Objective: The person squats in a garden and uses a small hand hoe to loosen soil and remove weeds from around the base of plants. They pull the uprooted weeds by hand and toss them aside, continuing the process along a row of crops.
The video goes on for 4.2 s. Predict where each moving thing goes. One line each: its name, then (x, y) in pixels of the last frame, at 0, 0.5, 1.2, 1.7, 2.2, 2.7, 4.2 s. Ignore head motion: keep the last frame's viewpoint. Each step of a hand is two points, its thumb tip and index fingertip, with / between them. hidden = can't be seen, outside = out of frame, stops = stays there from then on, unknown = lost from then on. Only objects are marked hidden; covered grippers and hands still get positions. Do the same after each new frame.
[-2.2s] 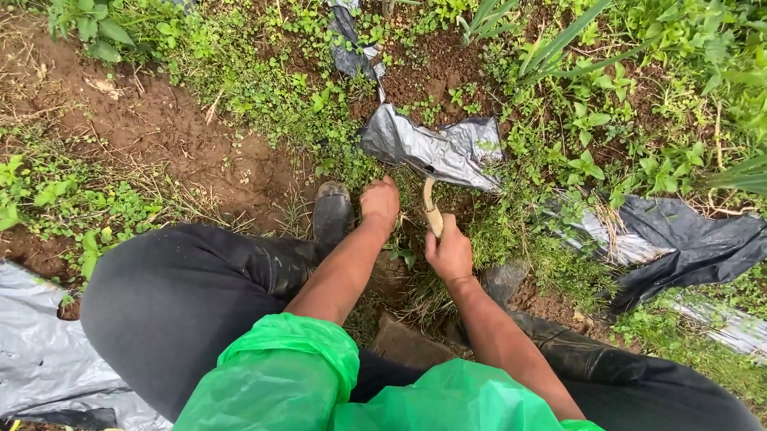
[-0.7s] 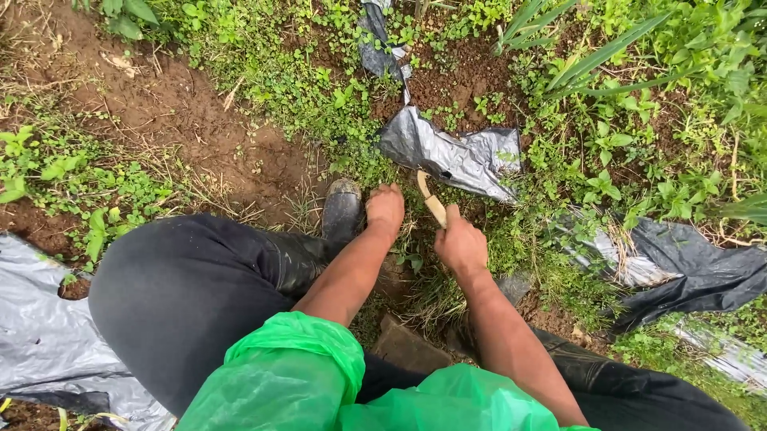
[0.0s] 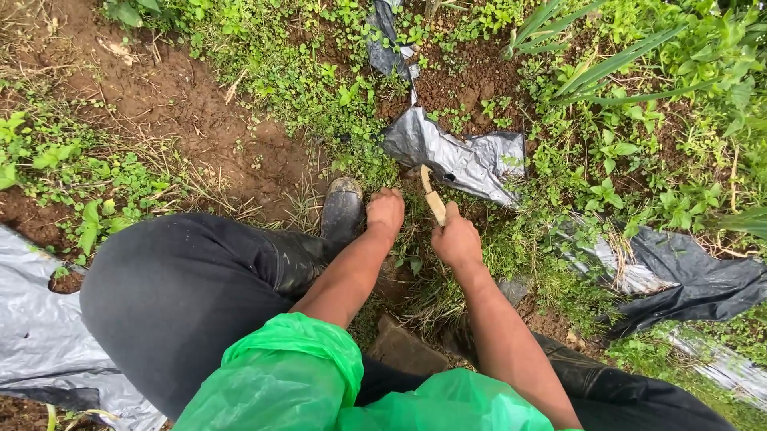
small hand hoe with wooden handle: (434, 201) (451, 207) (421, 197) (426, 192) (435, 193) (441, 212) (436, 185)
left hand: (393, 202)/(390, 204) (396, 202)/(388, 204) (396, 205)/(389, 204) (393, 211)/(390, 209) (390, 199)/(389, 195) (394, 206)/(393, 207) (405, 226)/(395, 217)
right hand: (436, 233)/(442, 222) (458, 241)/(465, 229) (425, 229)/(432, 215) (426, 224)/(435, 217) (440, 224)/(449, 216) (450, 245)/(459, 228) (443, 217)/(449, 205)

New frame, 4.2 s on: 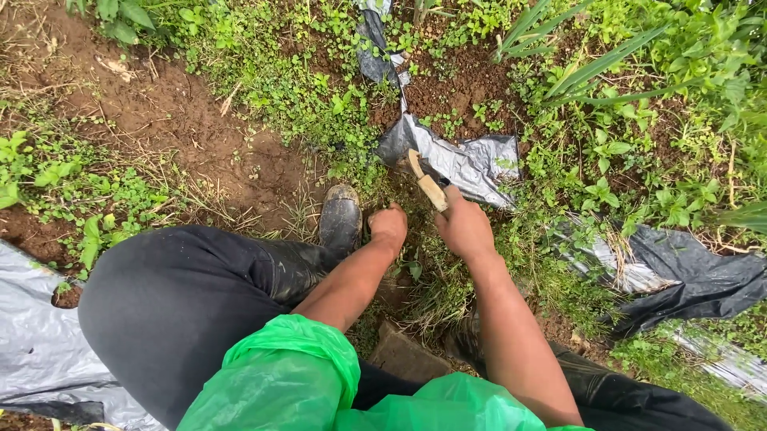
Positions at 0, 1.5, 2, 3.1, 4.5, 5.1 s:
small hand hoe with wooden handle: (429, 187) (425, 198) (438, 189) (435, 201) (443, 198) (452, 220)
left hand: (403, 229)/(392, 220) (392, 224)/(386, 222) (391, 228)/(388, 222) (393, 228)/(389, 224) (433, 226)/(406, 232) (417, 222)/(415, 234)
right hand: (437, 218)/(443, 206) (431, 230)/(436, 222) (443, 225)/(451, 212) (436, 231)/(441, 220) (459, 230)/(460, 215) (453, 251)/(458, 242)

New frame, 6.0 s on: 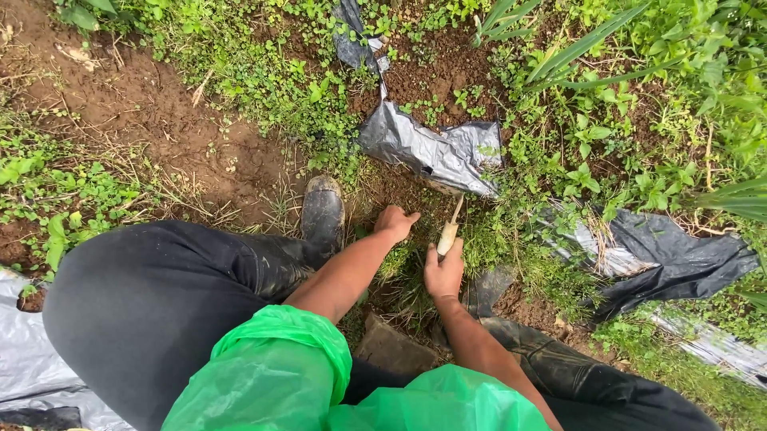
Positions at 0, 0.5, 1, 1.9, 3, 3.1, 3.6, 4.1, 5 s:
small hand hoe with wooden handle: (449, 232) (448, 230) (444, 235) (393, 200) (393, 218) (401, 231) (418, 247) (426, 266) (579, 241)
clump of green weeds: (399, 257) (399, 257) (398, 261) (373, 260) (377, 267) (382, 276) (389, 284) (391, 289) (409, 283)
left hand: (419, 216)/(404, 218) (407, 218)/(401, 214) (413, 220)/(405, 225) (351, 179)/(348, 178) (374, 226)/(368, 239) (379, 237)/(372, 249) (395, 254)/(385, 258) (388, 264)/(381, 266) (483, 171)/(480, 168)
right hand: (432, 245)/(442, 246) (434, 253)/(444, 245) (432, 257)/(440, 253) (379, 220)/(390, 215) (381, 248)/(394, 236) (395, 259)/(403, 251) (408, 273)/(416, 267) (412, 290)/(418, 290) (598, 283)/(607, 263)

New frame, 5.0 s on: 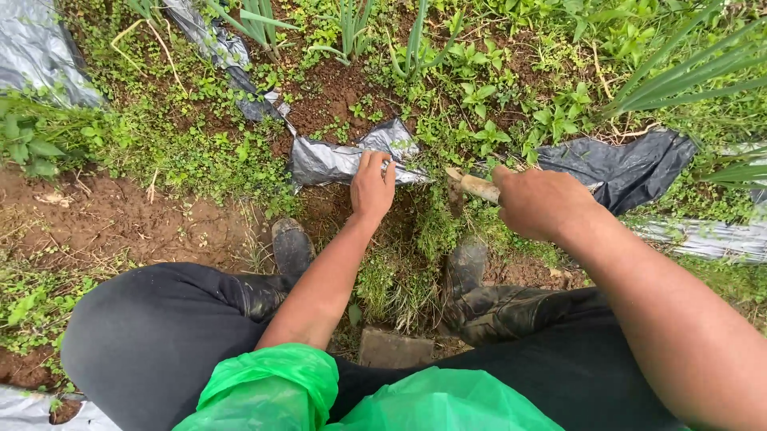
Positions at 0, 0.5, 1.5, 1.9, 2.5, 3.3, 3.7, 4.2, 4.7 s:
small hand hoe with wooden handle: (475, 186) (494, 149) (537, 113) (531, 125) (532, 131) (527, 118) (536, 131) (503, 119) (502, 111)
left hand: (388, 162)/(386, 160) (391, 122)/(388, 123) (431, 171)/(430, 162) (465, 177)/(436, 164) (464, 153)/(429, 168) (455, 149)/(424, 146) (431, 160)/(421, 144) (460, 146)/(431, 135) (437, 153)/(428, 144)
right hand: (502, 214)/(508, 195) (515, 173)/(527, 165) (558, 144)/(561, 120) (564, 150)/(552, 121) (559, 149)/(556, 141) (553, 139)/(551, 125) (546, 165)/(558, 142) (508, 156)/(518, 141) (502, 154)/(514, 141)

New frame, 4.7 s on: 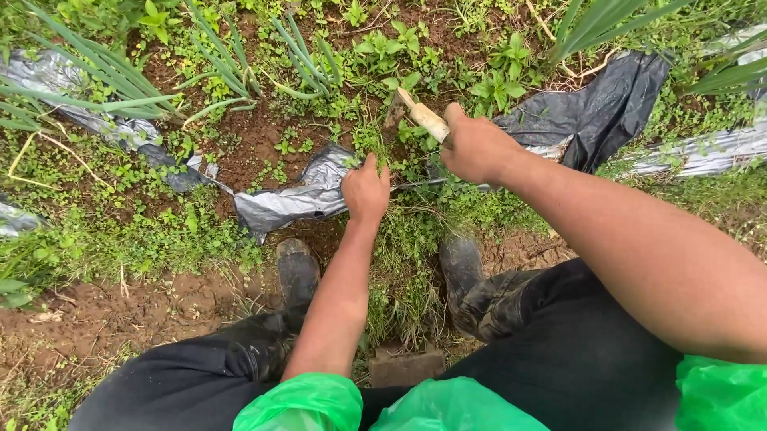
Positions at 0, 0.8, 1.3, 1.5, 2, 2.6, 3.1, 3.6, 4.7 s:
small hand hoe with wooden handle: (425, 117) (441, 149) (453, 118) (438, 127) (438, 142) (429, 161) (422, 149) (423, 111) (430, 107)
left hand: (384, 166)/(374, 158) (379, 165)/(372, 156) (392, 178)/(390, 172) (384, 174)/(389, 174) (377, 177)/(384, 168) (376, 170)/(377, 168) (347, 151)/(344, 148) (367, 152)/(360, 138) (358, 159)/(359, 147)
right hand: (439, 166)/(449, 145) (468, 186)/(471, 170) (471, 162)/(481, 144) (456, 173)/(464, 158) (456, 185)/(464, 171) (452, 195)/(456, 189) (445, 184)/(450, 175) (433, 156)/(444, 148) (432, 146)/(436, 140)

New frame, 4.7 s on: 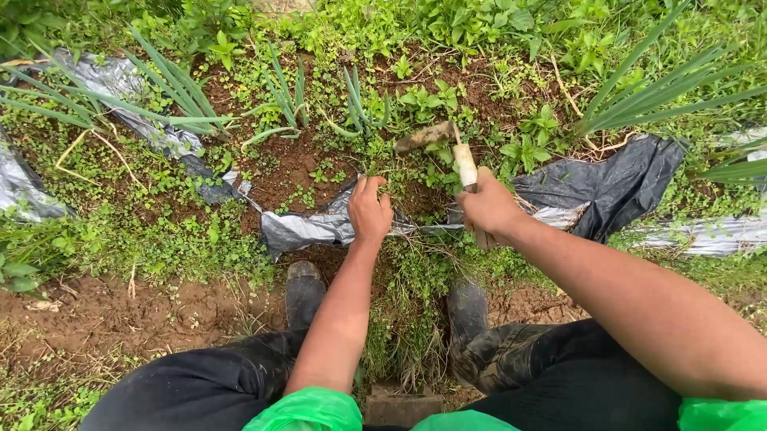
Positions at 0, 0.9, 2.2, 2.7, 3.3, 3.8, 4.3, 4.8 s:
small hand hoe with wooden handle: (464, 159) (466, 157) (485, 152) (456, 178) (454, 170) (455, 170) (449, 179) (466, 156)
right hand: (461, 195)/(464, 189) (465, 196)/(466, 192) (475, 192)/(476, 179) (463, 216)/(460, 203) (456, 208)/(460, 201) (456, 211)/(460, 203) (459, 215)/(457, 205) (465, 197)/(470, 190)

